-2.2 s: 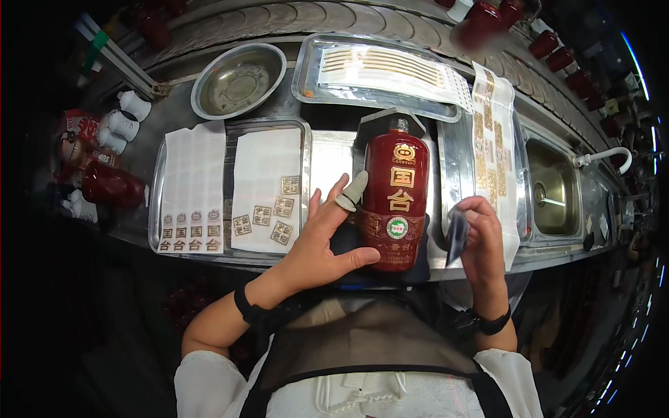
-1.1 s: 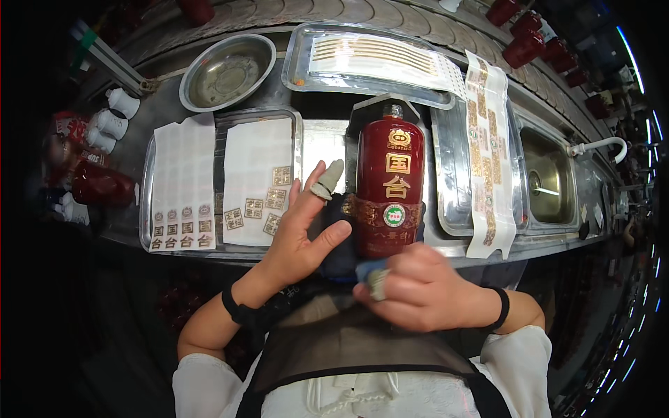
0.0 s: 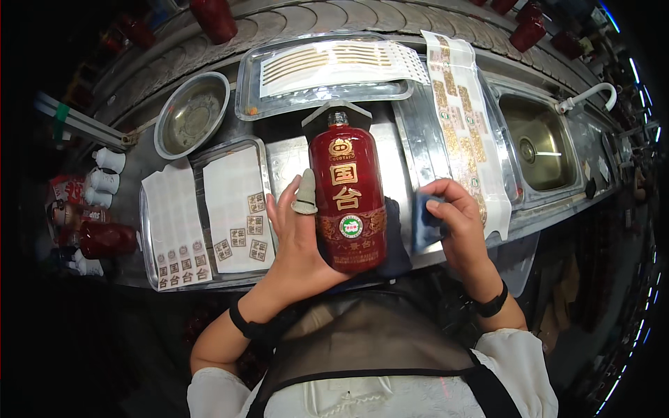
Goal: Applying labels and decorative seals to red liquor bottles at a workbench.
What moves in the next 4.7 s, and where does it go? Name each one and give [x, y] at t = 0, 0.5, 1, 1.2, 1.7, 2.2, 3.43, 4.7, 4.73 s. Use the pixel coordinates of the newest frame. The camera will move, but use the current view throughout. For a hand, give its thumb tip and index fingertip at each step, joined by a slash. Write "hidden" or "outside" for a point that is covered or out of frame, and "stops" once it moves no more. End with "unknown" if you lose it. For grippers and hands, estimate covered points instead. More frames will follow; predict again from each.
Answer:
red liquor bottle with gold lettering: [348, 196] [338, 197] [333, 197] [336, 196] [341, 197] [350, 195] [352, 195] stops
blue plastic scraper: [426, 219] [410, 288] [395, 296] [401, 291] [412, 286] [412, 262] [412, 257] [396, 238] [391, 238]
left hand: [365, 266]/[324, 181] [345, 281]/[305, 184] unknown
right hand: [432, 201]/[423, 193] [401, 261]/[384, 215] [390, 283]/[373, 221] [395, 281]/[381, 221] [405, 264]/[386, 222] [393, 225]/[397, 204] [385, 221]/[388, 196] [390, 241]/[382, 221] [385, 248]/[373, 230]

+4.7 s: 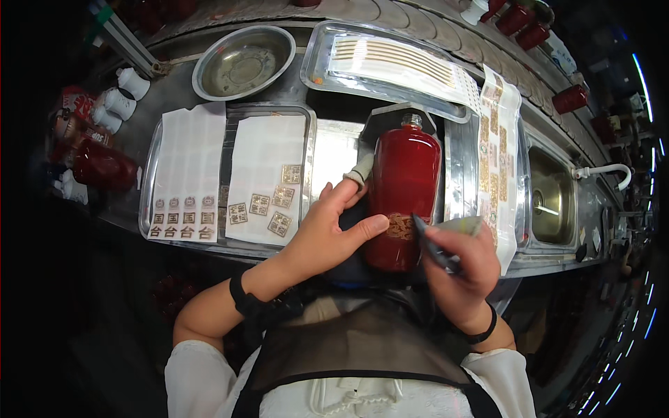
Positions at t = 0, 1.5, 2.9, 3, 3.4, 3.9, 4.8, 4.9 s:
blue plastic scraper: [436, 246] [452, 211] [448, 258] [445, 262] hidden hidden hidden hidden
left hand: [384, 223]/[371, 176] [376, 274]/[389, 217] [397, 266]/[398, 179] [387, 262]/[379, 172] [387, 221]/[350, 156] [390, 229]/[355, 157] [389, 240]/[354, 157] [384, 246]/[348, 158]
right hand: [423, 253]/[427, 234] [436, 220]/[447, 207] [446, 218]/[440, 222] [440, 226]/[434, 220] [425, 219]/[424, 215] [410, 231]/[425, 216] stops

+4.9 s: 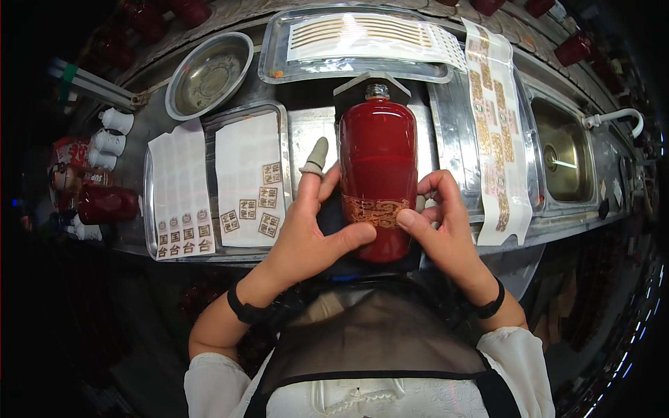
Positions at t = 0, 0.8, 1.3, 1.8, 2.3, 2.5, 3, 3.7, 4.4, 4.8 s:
blue plastic scraper: hidden [438, 211] [442, 218] [421, 220] [450, 203] [427, 238] [420, 263] [431, 245] [440, 227] [401, 243]
left hand: [371, 236]/[322, 146] [372, 257]/[344, 173] [369, 257]/[338, 168] [352, 256]/[324, 162] [353, 252]/[350, 172] [351, 250]/[384, 224] [373, 254]/[352, 165] [363, 255]/[359, 192] [368, 254]/[349, 170] [367, 253]/[360, 170]
right hand: [400, 215]/[418, 192] [436, 199]/[446, 177] [437, 204]/[451, 192] [429, 203]/[443, 193] [446, 195]/[464, 178] [421, 243]/[432, 236] [415, 260]/[417, 249] [414, 260]/[418, 247] [417, 239]/[429, 225] [401, 261]/[400, 251]

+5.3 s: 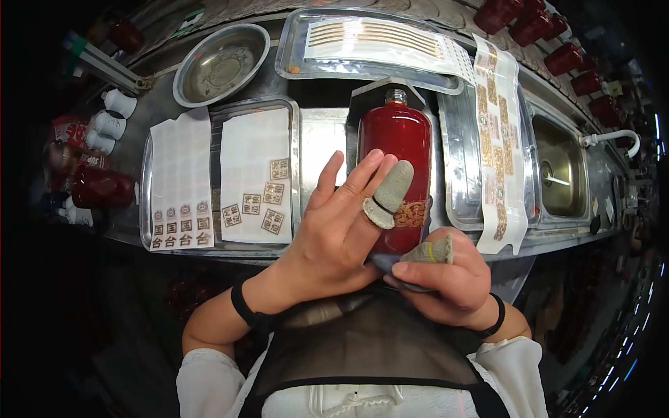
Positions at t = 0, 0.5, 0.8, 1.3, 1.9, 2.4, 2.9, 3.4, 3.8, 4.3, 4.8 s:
blue plastic scraper: [395, 268] [439, 274] [436, 281] [431, 291] hidden hidden [424, 288] [428, 292] [450, 253] [472, 207] [486, 168]
left hand: [375, 254]/[398, 168] [368, 256]/[387, 197] [371, 255]/[377, 179] [384, 256]/[376, 176] [384, 256]/[384, 173] [369, 255]/[362, 173] [378, 253]/[373, 164] [374, 252]/[354, 159] [385, 264]/[382, 175] [387, 270]/[386, 179] [365, 266]/[344, 160]
right hand: [401, 268]/[410, 258] [432, 237]/[437, 212] [393, 259]/[388, 231] [425, 264]/[423, 242] [415, 277]/[407, 260] [403, 256]/[403, 226] [416, 252]/[422, 217] [421, 260]/[425, 232] [427, 248]/[431, 217] [446, 228]/[450, 207] [485, 121]/[483, 116]

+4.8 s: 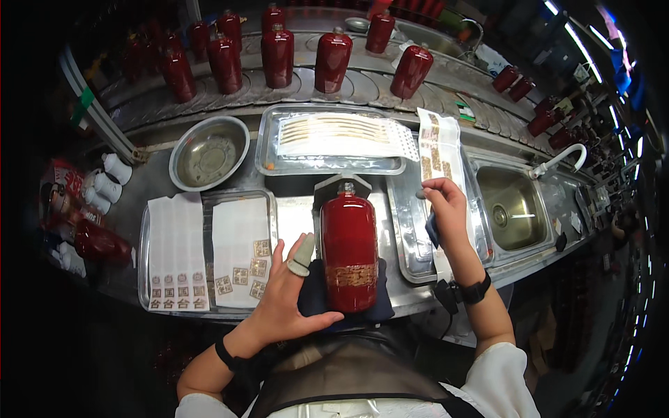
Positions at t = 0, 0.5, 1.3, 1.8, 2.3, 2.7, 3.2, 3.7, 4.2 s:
blue plastic scraper: [432, 229] [404, 169] [416, 172] [409, 177] [416, 177] [412, 198] [451, 294] [414, 343] hidden
thin gold decal strip: hidden hidden hidden [354, 144] [370, 146] [374, 188] [379, 269] [378, 321] [365, 309]
left hand: [337, 318]/[312, 239] [320, 310]/[291, 238] [315, 301]/[283, 235] [314, 302]/[285, 237] [295, 241]/[278, 197] [395, 132]/[397, 134] [322, 277]/[332, 233] [363, 325]/[377, 299] [330, 312]/[333, 272]
right hand: [426, 190]/[424, 187] [401, 141]/[419, 134] [405, 150]/[426, 138] [401, 149]/[404, 160] [410, 143]/[415, 148] [399, 149]/[409, 151] [442, 256]/[437, 264] [389, 328]/[384, 318] [392, 310]/[398, 310]

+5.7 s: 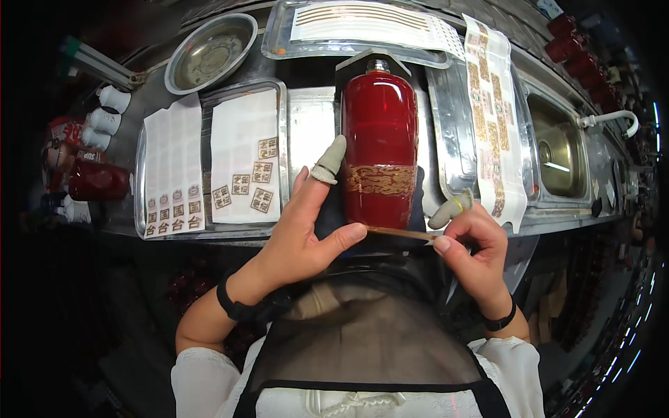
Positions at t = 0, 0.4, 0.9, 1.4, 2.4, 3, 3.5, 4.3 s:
thin gold decal strip: [398, 232] [398, 230] [400, 228] [395, 227] [385, 229] stops
left hand: [362, 230]/[340, 148] [359, 230]/[337, 149] [364, 228]/[338, 148] [379, 229]/[341, 142] [368, 229]/[340, 153] [383, 236]/[353, 155] [348, 223]/[338, 154] [362, 226]/[345, 154]
right hand: [434, 243]/[449, 244] [441, 238]/[453, 241] [436, 230]/[447, 235] [398, 233]/[427, 217] [395, 231]/[422, 216] stops

